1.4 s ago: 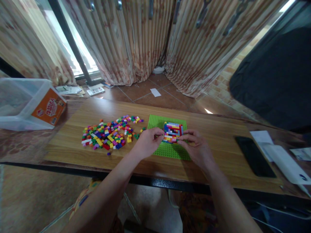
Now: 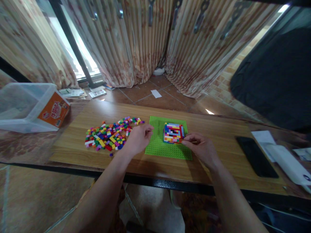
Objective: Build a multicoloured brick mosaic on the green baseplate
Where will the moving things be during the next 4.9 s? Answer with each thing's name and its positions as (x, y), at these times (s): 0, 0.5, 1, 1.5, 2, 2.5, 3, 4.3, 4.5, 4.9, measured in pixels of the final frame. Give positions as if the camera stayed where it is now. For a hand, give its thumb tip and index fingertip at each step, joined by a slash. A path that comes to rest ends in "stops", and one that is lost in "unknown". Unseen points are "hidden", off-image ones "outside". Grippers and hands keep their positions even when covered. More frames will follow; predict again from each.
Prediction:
small green brick: hidden hidden hidden hidden hidden (172, 141) (183, 137) stops
left hand: (150, 132)/(155, 134) (137, 141)/(142, 138) (140, 140)/(144, 140) (140, 143)/(145, 142) (143, 140)/(144, 142) (174, 144)/(174, 144) (177, 140)/(174, 140) (169, 135)/(167, 136) stops
right hand: (182, 141)/(184, 143) (182, 139)/(183, 142) (182, 139)/(182, 142) (182, 139)/(182, 143) (186, 135)/(186, 138) (173, 145)/(170, 140) (184, 139)/(182, 138) (184, 138)/(183, 135) (181, 138)/(182, 136) (181, 137)/(182, 135)

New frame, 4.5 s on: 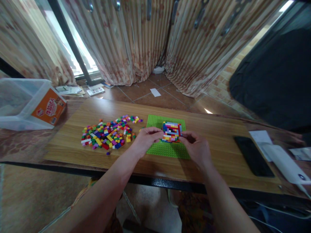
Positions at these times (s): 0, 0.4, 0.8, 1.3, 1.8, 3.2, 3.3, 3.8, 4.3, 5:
small green brick: hidden hidden hidden hidden hidden (170, 137) (171, 137) (170, 139) (180, 137) (175, 139)
left hand: (167, 134)/(164, 135) (167, 135)/(164, 135) (168, 135)/(165, 136) (166, 135)/(165, 130) (167, 135)/(165, 130) (172, 140)/(171, 137) (172, 140)/(171, 138) (171, 140)/(172, 134) (161, 131)/(161, 128) (161, 134)/(162, 133)
right hand: (179, 137)/(180, 135) (179, 137)/(180, 134) (177, 137)/(178, 134) (176, 136)/(178, 134) (176, 135)/(177, 134) (172, 138)/(170, 139) (172, 138)/(170, 140) (170, 141)/(168, 139) (181, 138)/(178, 138) (175, 140)/(175, 140)

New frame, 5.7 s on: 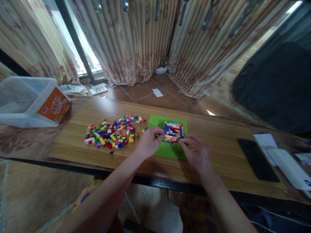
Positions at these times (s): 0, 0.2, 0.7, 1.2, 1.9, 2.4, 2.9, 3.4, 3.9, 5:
small green brick: hidden hidden hidden hidden hidden (175, 138) (183, 139) (180, 139) stops
small orange brick: hidden hidden hidden hidden (170, 140) (174, 142) (162, 134) (162, 135) (162, 136) (168, 135)
left hand: (162, 137)/(166, 137) (162, 136)/(166, 137) (143, 130)/(144, 130) (134, 138)/(139, 136) (167, 143)/(167, 145) (171, 145)/(170, 147) (161, 135)/(161, 136) (160, 136)/(161, 137) (159, 137)/(161, 138) (165, 135)/(167, 136)
right hand: (180, 141)/(178, 144) (180, 142)/(178, 145) (191, 137)/(189, 137) (186, 138)/(184, 139) (172, 142)/(169, 140) (176, 141)/(173, 144) (184, 139)/(181, 139) (182, 138)/(180, 138) (182, 137)/(183, 137) (184, 134)/(184, 135)

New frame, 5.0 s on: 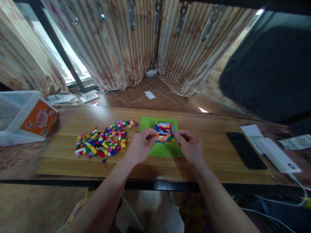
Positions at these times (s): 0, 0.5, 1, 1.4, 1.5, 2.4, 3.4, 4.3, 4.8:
small orange brick: (159, 137) (167, 138) (174, 138) (173, 138) (174, 138) (173, 138) hidden hidden hidden
small yellow brick: (135, 135) (135, 135) (135, 135) (135, 135) (135, 135) (135, 135) (135, 135) (151, 141) (163, 145)
left hand: (156, 138)/(158, 138) (166, 141)/(167, 141) (156, 136)/(157, 133) (156, 138)/(158, 134) (156, 138)/(158, 134) (158, 136)/(158, 135) (159, 140)/(159, 139) (140, 133)/(144, 132) (165, 143)/(165, 140)
right hand: (174, 134)/(174, 135) (167, 140)/(165, 140) (175, 138)/(174, 140) (174, 137)/(174, 140) (174, 138)/(174, 140) (173, 137)/(174, 140) (174, 138)/(172, 138) (179, 133)/(176, 133) (165, 142)/(159, 138)

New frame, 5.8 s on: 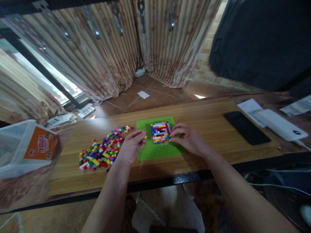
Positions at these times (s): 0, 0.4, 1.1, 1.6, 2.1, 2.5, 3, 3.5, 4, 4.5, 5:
small green brick: hidden hidden hidden (157, 138) (165, 133) (171, 135) (170, 136) (168, 137) (168, 137) (168, 137) hidden
small yellow brick: (145, 137) (146, 138) (151, 139) (155, 142) (154, 141) (149, 138) stops
left hand: (149, 133)/(146, 134) (150, 134)/(147, 134) (153, 135)/(151, 134) (158, 139)/(157, 136) (157, 138)/(156, 135) (153, 135)/(151, 134) (153, 135)/(151, 135) (153, 134)/(151, 135) (154, 135)/(153, 135) (155, 134)/(153, 135) (153, 133)/(152, 133)
right hand: (170, 139)/(170, 139) (169, 139)/(172, 136) (170, 136)/(172, 134) (162, 137)/(156, 135) (167, 135)/(164, 135) (173, 139)/(172, 139) (171, 138)/(172, 138) (172, 135)/(175, 137) (169, 136)/(172, 137) (169, 136)/(172, 137) (171, 129)/(172, 133)

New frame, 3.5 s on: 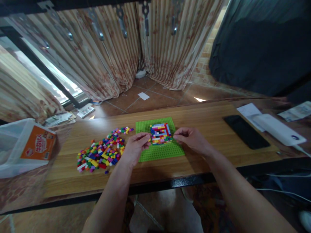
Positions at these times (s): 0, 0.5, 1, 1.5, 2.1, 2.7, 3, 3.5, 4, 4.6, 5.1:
green baseplate with brick mosaic: (157, 138) (157, 138) (157, 138) (157, 138) (157, 138) (156, 139) (157, 140) (160, 152) stops
small yellow brick: (150, 140) (151, 141) (152, 141) (151, 140) (156, 138) (164, 132) (168, 128) (163, 133) (161, 136) stops
left hand: (153, 136)/(151, 136) (155, 136)/(153, 137) (155, 136)/(153, 137) (153, 135)/(152, 134) (157, 138)/(157, 133) (152, 133)/(149, 129) (161, 136)/(153, 121) (164, 150)/(159, 133) (153, 140)/(157, 132) (153, 140)/(157, 133) (122, 143)/(126, 144)
right hand: (173, 137)/(175, 139) (170, 138)/(173, 139) (169, 138)/(172, 139) (171, 131)/(172, 135) (158, 140)/(153, 138) (165, 133)/(162, 134) (168, 130)/(167, 130) (164, 134)/(163, 134) (161, 137)/(160, 138) stops

